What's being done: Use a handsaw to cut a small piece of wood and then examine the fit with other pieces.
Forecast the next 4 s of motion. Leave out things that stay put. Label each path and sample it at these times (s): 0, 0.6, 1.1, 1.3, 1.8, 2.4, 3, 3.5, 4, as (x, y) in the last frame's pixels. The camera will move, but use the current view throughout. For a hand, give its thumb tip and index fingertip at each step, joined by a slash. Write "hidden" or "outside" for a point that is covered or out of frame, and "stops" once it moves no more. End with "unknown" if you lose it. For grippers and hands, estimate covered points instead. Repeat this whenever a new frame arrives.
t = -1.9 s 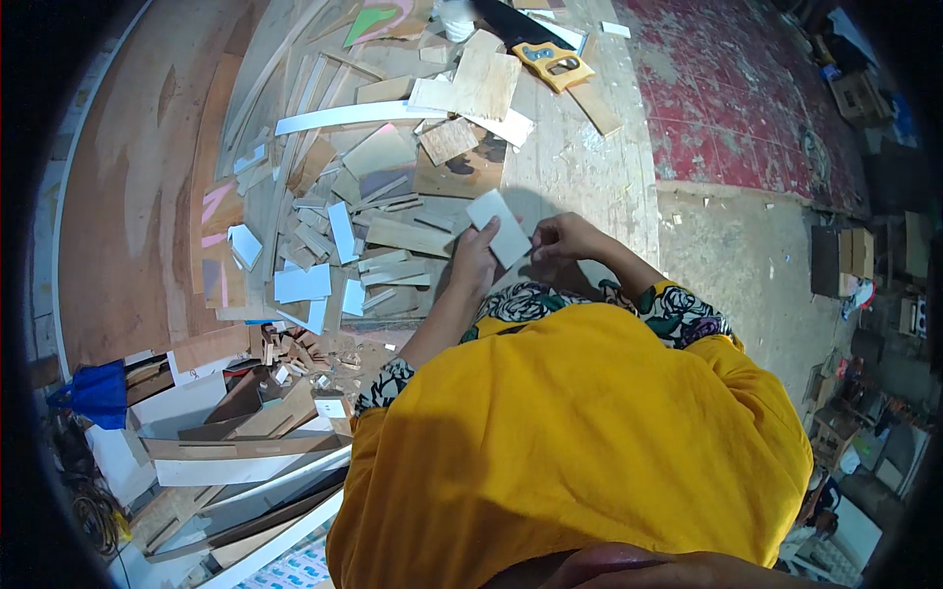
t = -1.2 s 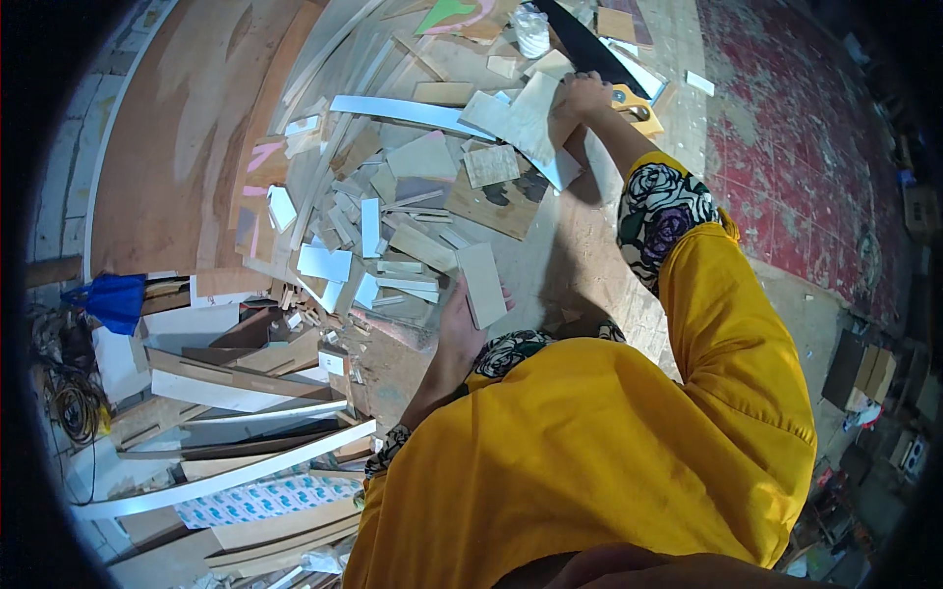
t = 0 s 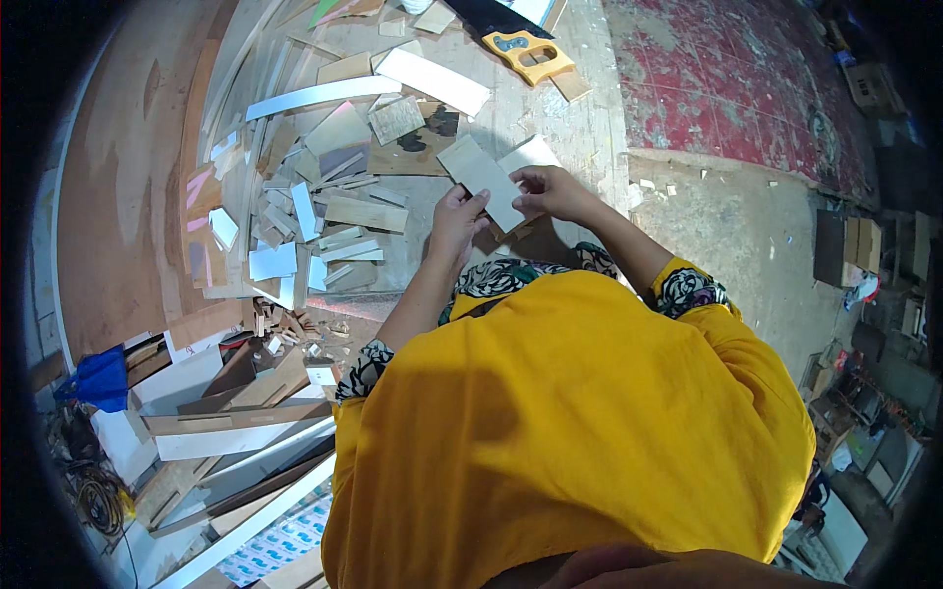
small rectangular plywood piece: (491, 193) (538, 169) (539, 171) (539, 171) (539, 163) (545, 158) (503, 127) (481, 128) (485, 131)
L-shaped plywood panel: (508, 177) (498, 192) (497, 192) (497, 192) (497, 192) (502, 186) (554, 126) (567, 125) (557, 153)
left hand: (486, 192)/(485, 183) (486, 214)/(475, 192) (482, 222)/(476, 200) (478, 216)/(471, 195) (484, 205)/(471, 169) (464, 169)/(465, 167) (486, 147)/(504, 141) (481, 151)/(482, 130) (462, 143)/(474, 128)
right hand: (515, 205)/(510, 182) (541, 203)/(564, 172) (577, 169)/(580, 171) (593, 172)/(594, 169) (550, 198)/(565, 175) (559, 187)/(572, 168) (523, 176)/(541, 124) (514, 176)/(534, 120) (531, 188)/(523, 139)

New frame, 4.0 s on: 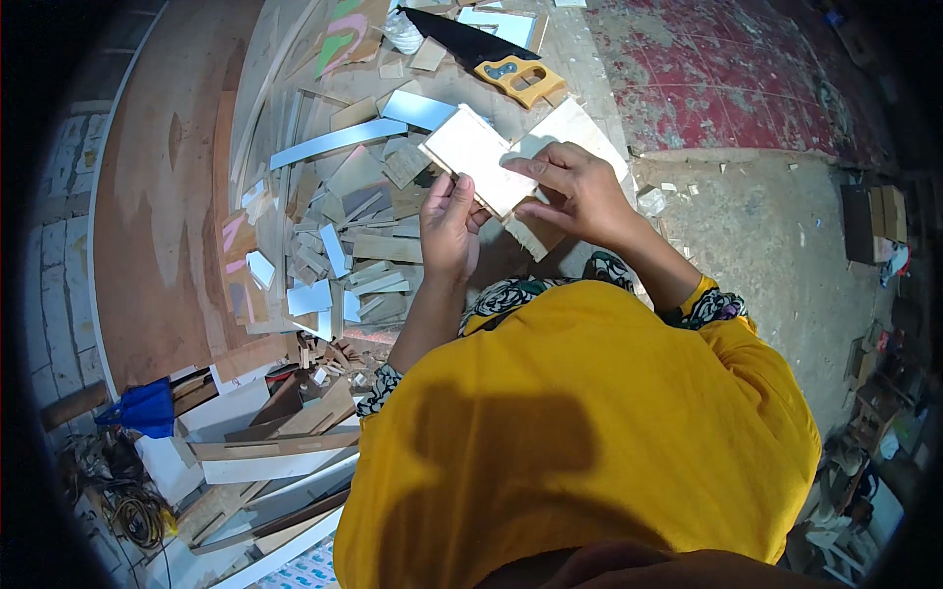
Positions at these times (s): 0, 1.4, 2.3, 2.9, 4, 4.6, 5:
small rectangular plywood piece: (482, 162) (492, 164) (506, 181) (512, 185) (509, 193) (509, 193) (483, 171)
L-shaped plywood panel: (548, 174) (536, 191) (541, 248) (542, 252) (549, 247) (549, 248) (537, 219)
left hand: (459, 177)/(470, 161) (482, 180)/(489, 167) (500, 188)/(503, 169) (503, 194)/(507, 174) (498, 197)/(507, 181) (489, 203)/(500, 180) (488, 201)/(484, 173)
right hand: (529, 211)/(513, 165) (528, 220)/(522, 183) (535, 223)/(496, 126) (533, 227)/(509, 133) (525, 163)/(512, 145) (526, 159)/(509, 144) (537, 134)/(540, 111)

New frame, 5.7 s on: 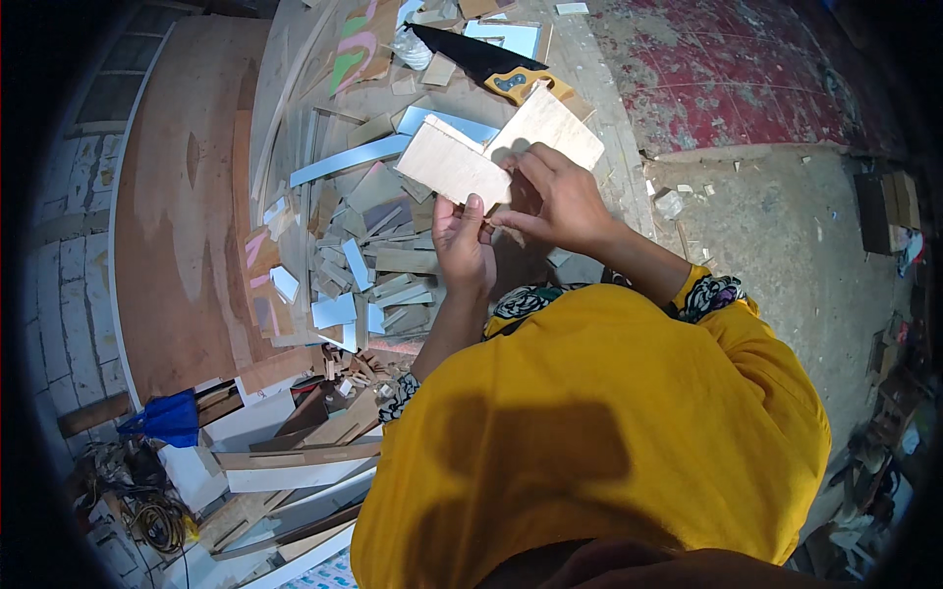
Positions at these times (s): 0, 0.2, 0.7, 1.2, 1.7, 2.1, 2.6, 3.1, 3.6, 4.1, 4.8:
small rectangular plywood piece: (452, 168) (450, 174) (472, 176) (492, 197) (484, 188) (465, 184) (474, 189) (513, 190) (535, 216) (537, 221) (541, 225)
L-shaped plywood panel: (525, 153) (515, 185) (529, 211) (531, 175) (547, 224) (525, 196) (535, 164) (537, 205) (495, 245) (489, 251) (487, 253)
left hand: (473, 197)/(463, 170) (462, 200)/(455, 173) (483, 206)/(476, 175) (489, 215)/(487, 189) (489, 214)/(494, 191) (480, 206)/(473, 188) (433, 204)/(475, 178) (432, 195)/(460, 178) (411, 195)/(441, 179) (396, 217)/(431, 196) (396, 222)/(429, 198)
right hand: (504, 215)/(512, 160) (535, 180)/(539, 145) (534, 183)/(521, 159) (538, 186)/(532, 169) (559, 151)/(562, 162) (556, 168)/(565, 135) (512, 227)/(502, 170) (562, 208)/(542, 159) (590, 207)/(551, 178) (594, 216)/(549, 180) (565, 211)/(560, 175)

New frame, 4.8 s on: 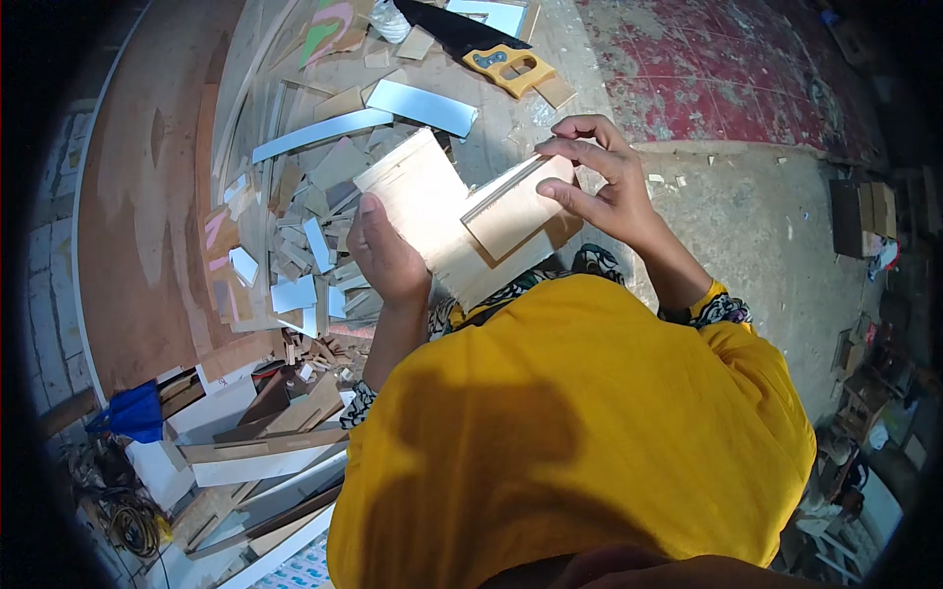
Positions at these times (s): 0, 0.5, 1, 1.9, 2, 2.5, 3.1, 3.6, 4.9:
small rectangular plywood piece: (519, 208) (525, 197) (511, 191) (504, 175) (507, 178) (509, 185) (522, 195) (509, 181) (505, 173)
L-shaped plywood panel: (460, 236) (472, 229) (483, 241) (487, 235) (487, 238) (468, 233) (458, 213) (484, 236) (453, 203)
left hand: (363, 199)/(399, 174) (394, 199)/(420, 178) (441, 211)/(420, 176) (441, 192)/(428, 158) (442, 190)/(429, 159) (455, 198)/(437, 168) (469, 219)/(447, 182) (451, 191)/(437, 164) (452, 202)/(432, 171)
right hand: (545, 194)/(543, 156) (546, 164)/(558, 137) (566, 222)/(552, 117) (553, 192)/(537, 128) (559, 194)/(541, 130) (564, 202)/(541, 142) (574, 183)/(556, 126) (553, 163)/(538, 136) (547, 159)/(531, 122)

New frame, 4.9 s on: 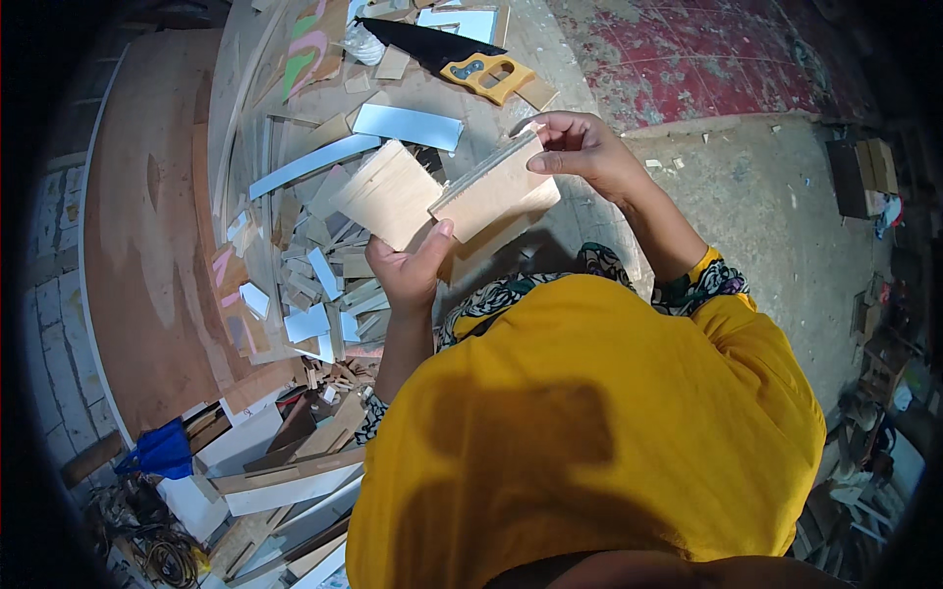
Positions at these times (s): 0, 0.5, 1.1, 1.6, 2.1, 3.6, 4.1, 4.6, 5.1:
small rectangular plywood piece: (492, 187) (496, 188) (503, 212) (560, 171) (622, 223) (614, 235) (611, 240) (607, 224) (607, 221)
L-shaped plywood panel: (445, 224) (441, 223) (461, 221) (532, 163) (605, 203) (605, 205) (598, 204) (606, 206) (606, 206)
left hand: (444, 222)/(420, 194) (452, 227)/(429, 199) (458, 209)/(451, 177) (495, 185)/(457, 144) (547, 245)/(540, 212) (608, 267)/(610, 213) (602, 274)/(606, 219) (598, 259)/(602, 197) (598, 256)/(601, 193)
right hand: (532, 167)/(512, 131) (539, 171)/(527, 140) (533, 213)/(523, 203) (580, 185)/(580, 182) (633, 238)/(631, 235) (616, 249)/(617, 245) (617, 203)/(616, 196) stops

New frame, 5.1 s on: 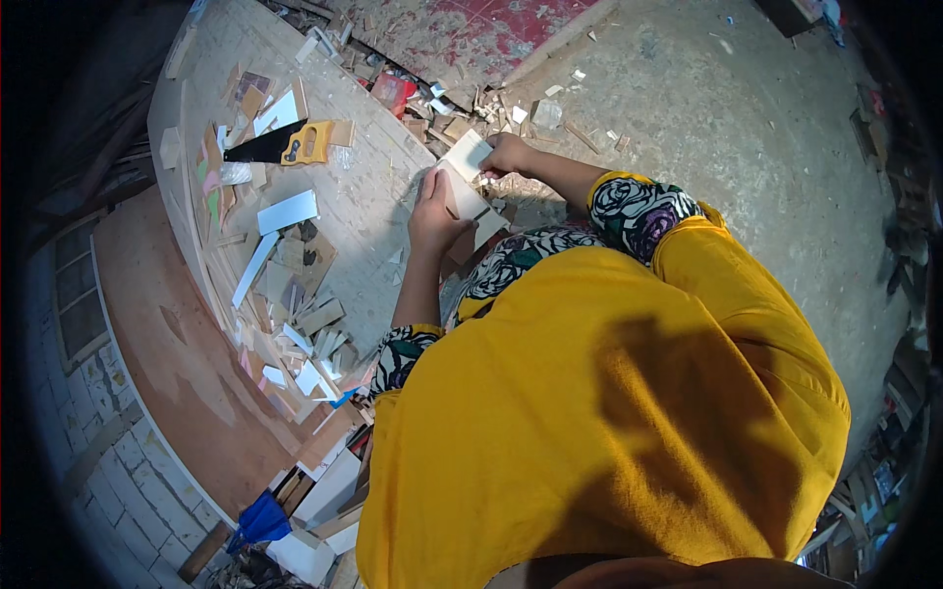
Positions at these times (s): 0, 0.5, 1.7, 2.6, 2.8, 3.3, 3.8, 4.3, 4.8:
small rectangular plywood piece: (461, 191) (460, 191) (462, 194) (462, 194) (462, 194) (480, 213) (474, 201) (467, 188) (464, 184)
L-shaped plywood panel: (460, 177) (463, 176) (465, 180) (466, 182) (466, 182) (486, 204) (480, 191) (473, 179) (480, 197)
handsaw with yellow handle: (278, 144) (278, 144) (278, 144) (278, 144) (278, 144) (278, 144) (287, 145) (393, 119) (489, 237)
left hand: (471, 226)/(440, 172) (471, 224)/(440, 170) (470, 229)/(438, 179) (474, 227)/(434, 177) (473, 229)/(434, 180) (482, 231)/(447, 186) (480, 204)/(450, 178) (481, 223)/(442, 173) (479, 221)/(439, 172)
right hand: (478, 169)/(479, 162) (480, 168)/(480, 160) (481, 170)/(482, 163) (483, 170)/(483, 163) (483, 171)/(484, 163) (392, 142)/(375, 131) (340, 155)/(340, 146) (504, 126)/(514, 114) (566, 239)/(566, 233)

